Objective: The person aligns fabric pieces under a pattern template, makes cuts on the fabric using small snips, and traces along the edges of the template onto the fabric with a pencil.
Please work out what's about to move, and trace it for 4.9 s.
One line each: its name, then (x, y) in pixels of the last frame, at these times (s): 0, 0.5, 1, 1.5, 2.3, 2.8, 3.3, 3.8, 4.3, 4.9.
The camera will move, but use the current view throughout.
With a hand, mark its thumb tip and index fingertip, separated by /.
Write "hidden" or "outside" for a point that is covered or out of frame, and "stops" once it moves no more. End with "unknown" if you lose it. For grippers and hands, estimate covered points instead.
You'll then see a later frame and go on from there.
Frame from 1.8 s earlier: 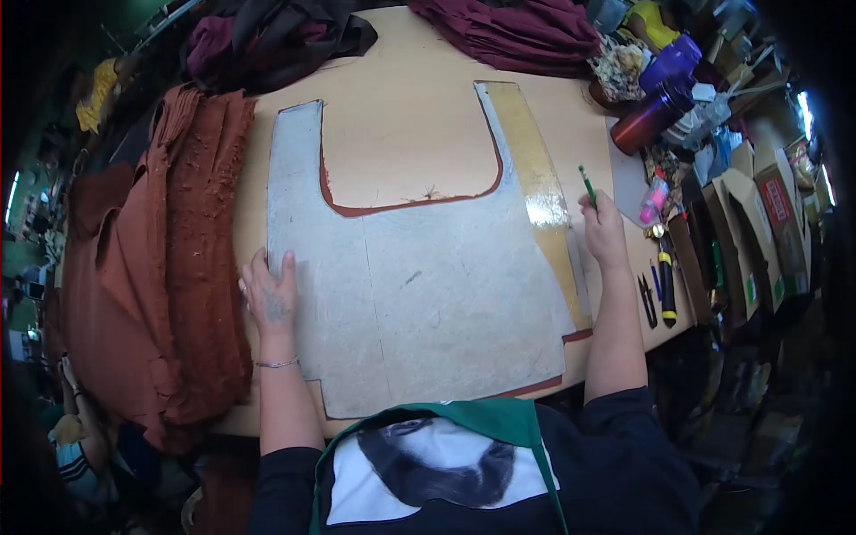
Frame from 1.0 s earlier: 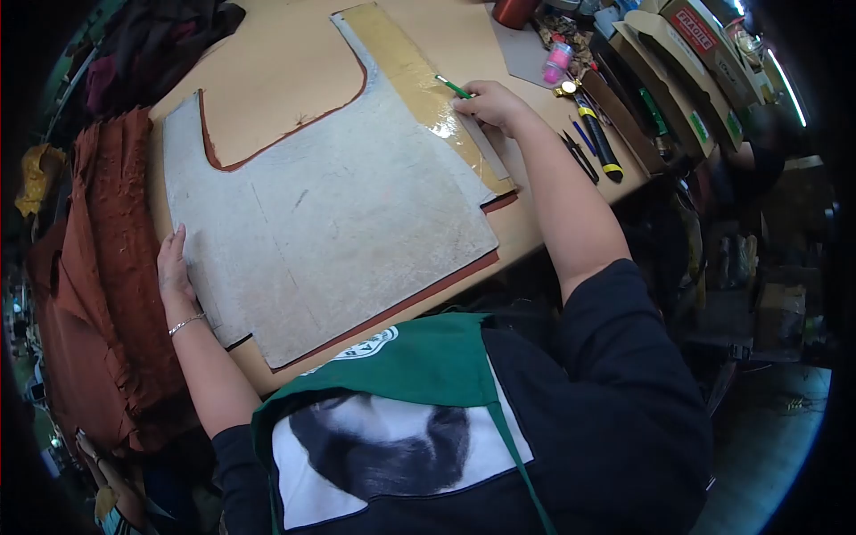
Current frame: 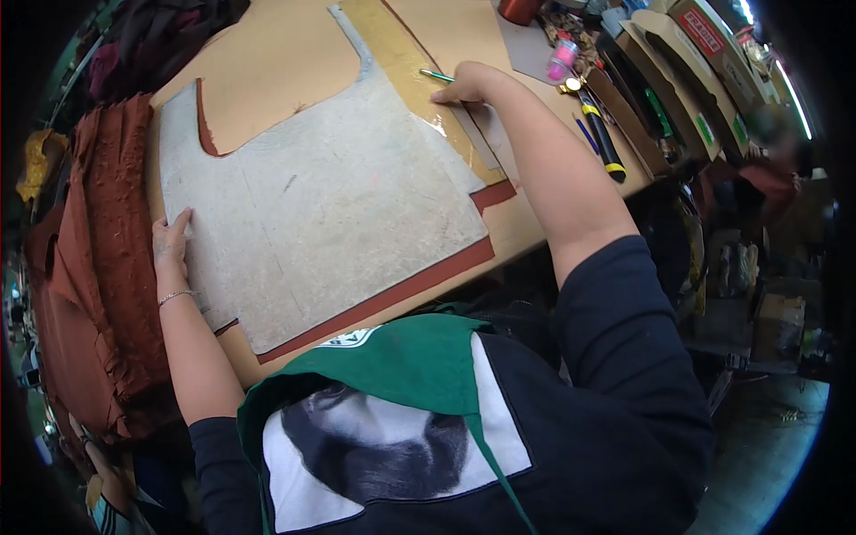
grey cardboard pattern template: (314, 187) (342, 206) (342, 206) (330, 197) (327, 222) (327, 213) (320, 216) (319, 219) (360, 235) (335, 260)
rust-brown fabric piece: (421, 281) (193, 213) (188, 206) (184, 200) (147, 425) outside (183, 519) stops
rust-brown fabric piece: (78, 274) (78, 274) (78, 274) (78, 274) (78, 274) (78, 274) (78, 274) (80, 301) (114, 196) (330, 156)
green pencil: (437, 76) (518, 101) (509, 95) (483, 100) (496, 92) (499, 93) (493, 97) (491, 103) (489, 102) (490, 119)
left hand: (189, 208)/(175, 215) (196, 228)/(172, 225) (203, 232)/(187, 241) (193, 222)/(186, 227) (37, 312)/(39, 280) outside outside (46, 318)/(50, 322) (150, 49)/(178, 33) (261, 264)/(216, 249)
right hand: (434, 103)/(465, 96) (504, 114)/(511, 102) (496, 111)/(515, 93) (484, 109)/(495, 102) (486, 100)/(502, 98) (492, 92)/(510, 89) (492, 105)/(502, 102) (490, 110)/(499, 107) (489, 109)/(495, 109) (474, 134)/(500, 115)

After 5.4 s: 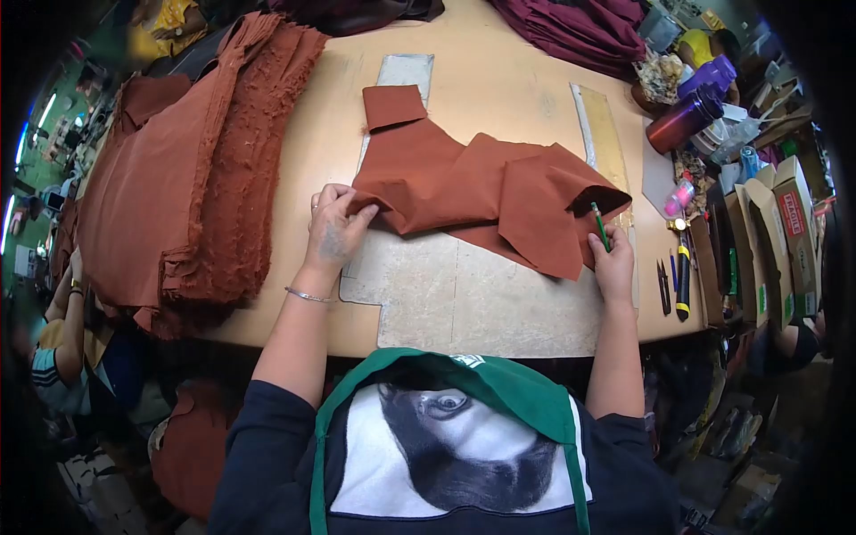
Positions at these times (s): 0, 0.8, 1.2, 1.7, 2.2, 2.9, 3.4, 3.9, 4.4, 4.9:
rust-brown fabric piece: (468, 190) (504, 292) outside (458, 135) (469, 144) (471, 230) (462, 224) (451, 216) (460, 217) (463, 218)
green pencil: (601, 227) (719, 131) hidden (619, 176) (607, 184) (616, 224) (534, 140) (524, 73) (595, 131) (466, 268)
left hand: (368, 209)/(365, 197) (291, 242)/(306, 229) outside (296, 138)/(353, 127) (381, 160)/(378, 165) (364, 263)/(345, 245) (474, 285)/(467, 227) (475, 284)/(468, 229) (468, 280)/(456, 229) (400, 125)/(375, 98)
right hand: (592, 235)/(599, 232) (735, 288)/(737, 275) (749, 49)/(744, 40) (593, 190)/(598, 187) (587, 199)/(596, 194) (609, 239)/(623, 236) (556, 140)/(550, 128) (541, 75)/(530, 66) (598, 136)/(590, 122) (491, 249)/(479, 226)

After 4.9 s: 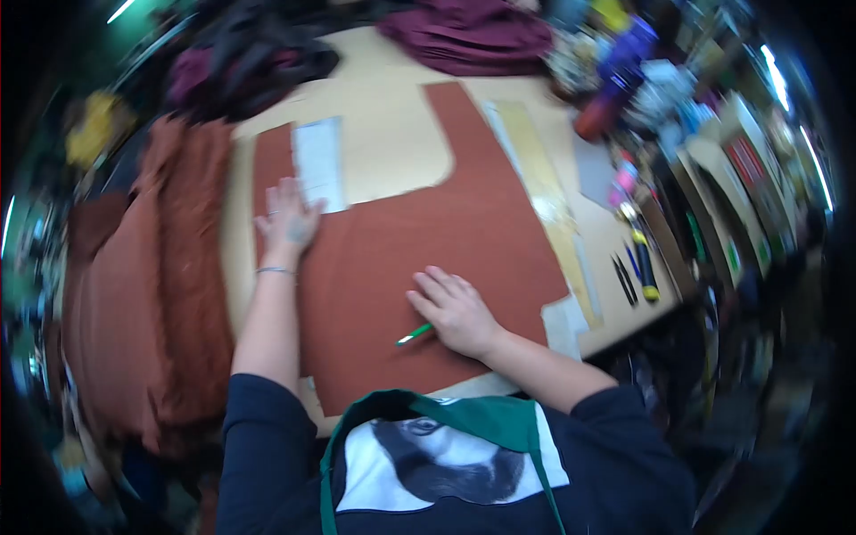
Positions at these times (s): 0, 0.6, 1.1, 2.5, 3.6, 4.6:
rust-brown fabric piece: (408, 274) (416, 281) (403, 282) (373, 271) (361, 270) (362, 272)
green pencil: (416, 334) (534, 238) (545, 240) stops
black thread snips: (625, 281) (625, 281) (628, 277) (291, 147) (319, 149) (303, 167)
left hand: (322, 204)/(293, 181) (294, 155)/(292, 149) (291, 161)/(274, 155) (281, 151)/(279, 151) (290, 170)/(285, 171) (286, 169)/(285, 170)
right hand: (433, 313)/(416, 293) (540, 252)/(551, 234) (628, 285)/(639, 278) (303, 150)/(310, 142) (327, 158)/(329, 144) (312, 170)/(319, 164)

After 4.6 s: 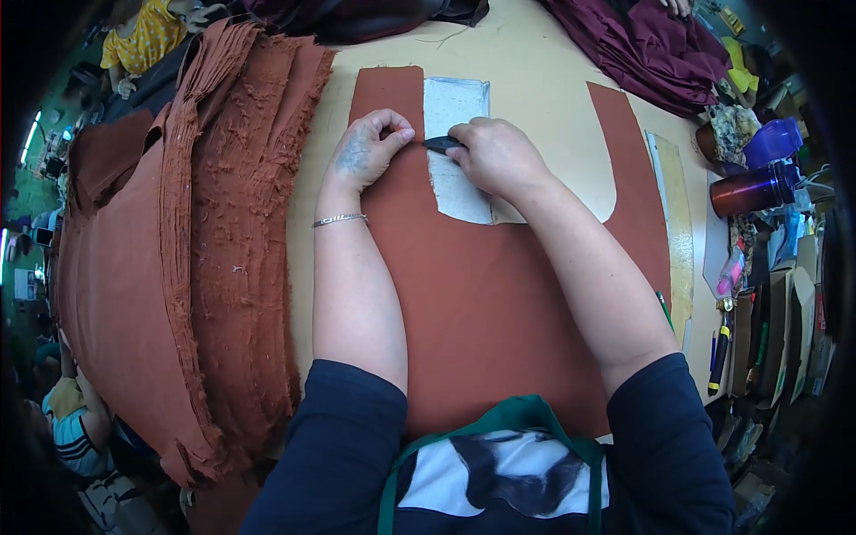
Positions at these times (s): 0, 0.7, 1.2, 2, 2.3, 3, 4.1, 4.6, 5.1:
black thread snips: (443, 143) (443, 139) (438, 136) (457, 141) (436, 131) (470, 143) (433, 166) (433, 166) (487, 154)
left hand: (410, 135)/(405, 135) (413, 131)/(407, 130) (414, 131)/(411, 131) (413, 131)/(410, 132) (412, 130)/(409, 131) (434, 175)/(426, 163) (408, 164)/(407, 160) (412, 167)/(409, 161) (403, 159)/(402, 157)
right hand: (454, 151)/(461, 144) (453, 151)/(462, 137) (450, 147)/(456, 132) (462, 151)/(472, 141) (444, 141)/(453, 130) (473, 158)/(479, 139) (451, 174)/(460, 165) (456, 173)/(461, 170) (496, 163)/(503, 155)

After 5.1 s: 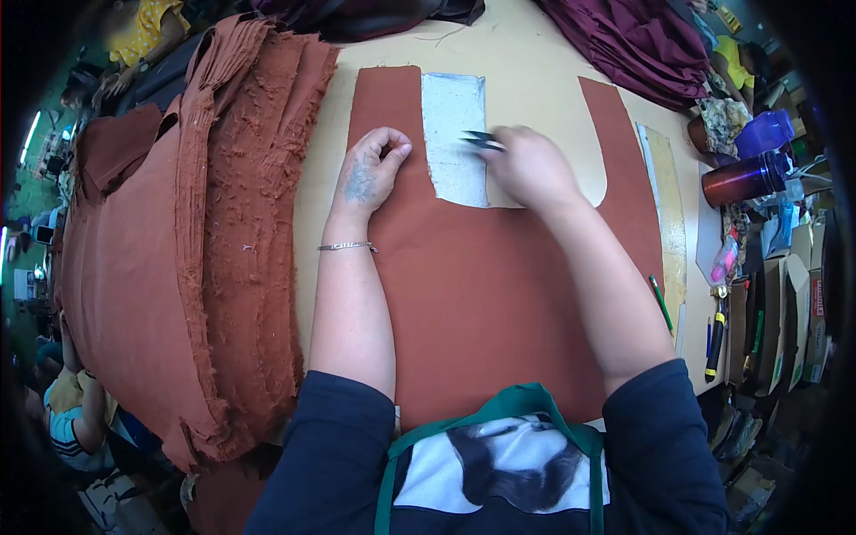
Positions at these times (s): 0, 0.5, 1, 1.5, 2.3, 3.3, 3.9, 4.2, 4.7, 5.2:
grey cardboard pattern template: (452, 154) (452, 154) (452, 154) (452, 154) (726, 391) (787, 386) (797, 398) (792, 398) (786, 417) (780, 412)
rust-brown fabric piece: (481, 294) (481, 294) (481, 294) (481, 294) (511, 288) (499, 294) (482, 252) (523, 292) (480, 283) (485, 302)
green pencil: (662, 305) (662, 305) (657, 294) (694, 325) (763, 396) (762, 456) (751, 485) stops
black thread snips: (483, 140) (721, 336) (709, 367) (709, 367) hidden hidden hidden hidden hidden hidden
left hand: (404, 148)/(403, 147) (362, 205)/(366, 208) (332, 509)/(320, 475) (414, 377)/(378, 327) (438, 322)/(399, 265) (575, 326)/(592, 279) (650, 245)/(647, 240) (672, 211)/(648, 139) (616, 360)/(620, 301) (563, 340)/(553, 277)
right hand: (491, 151)/(498, 144) (715, 334)/(722, 331) (675, 320)/(688, 303) (692, 336)/(698, 334) (749, 391)/(756, 374) (763, 438)/(772, 428) (755, 468)/(764, 459) stops

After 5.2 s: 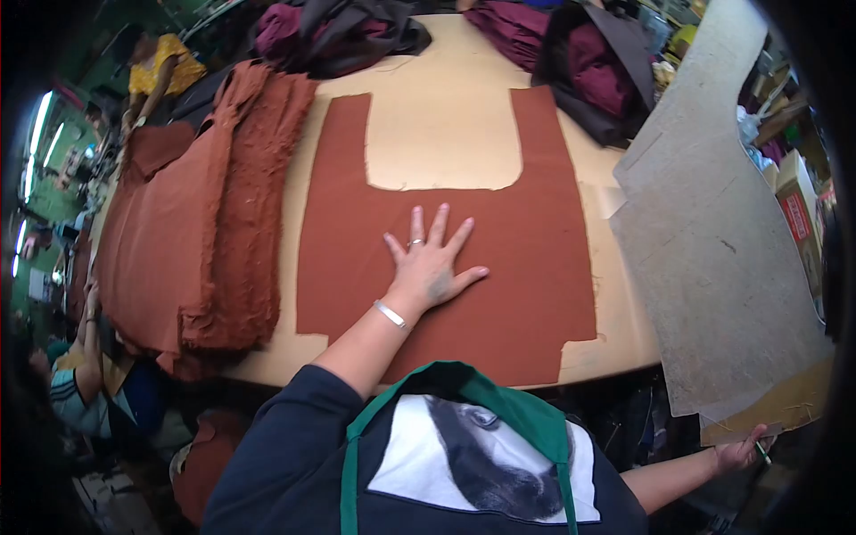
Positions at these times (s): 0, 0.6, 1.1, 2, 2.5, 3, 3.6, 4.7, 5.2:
grey cardboard pattern template: (709, 261) (703, 253) (714, 255) (717, 264) (712, 267) (724, 277) (716, 252) (662, 281) hidden
rust-brown fabric piece: (448, 281) (447, 269) (435, 282) (452, 262) (445, 256) (445, 255) (446, 254) (449, 274) (434, 277)
green pencil: (762, 452) (762, 468) (763, 469) (761, 478) (759, 484) (756, 482) (758, 485) (762, 476) hidden
left hand: (483, 275)/(466, 221) (408, 203)/(376, 171) (497, 307)/(493, 250) (509, 288)/(506, 230) (540, 292)/(535, 233) unknown
right hand: (764, 430)/(774, 422) (767, 445)/(778, 436) (768, 446)/(780, 437) (766, 457)/(777, 446) (764, 464)/(770, 454) (762, 461)/(772, 449) (764, 463)/(772, 453) (765, 458)/(771, 439) unknown

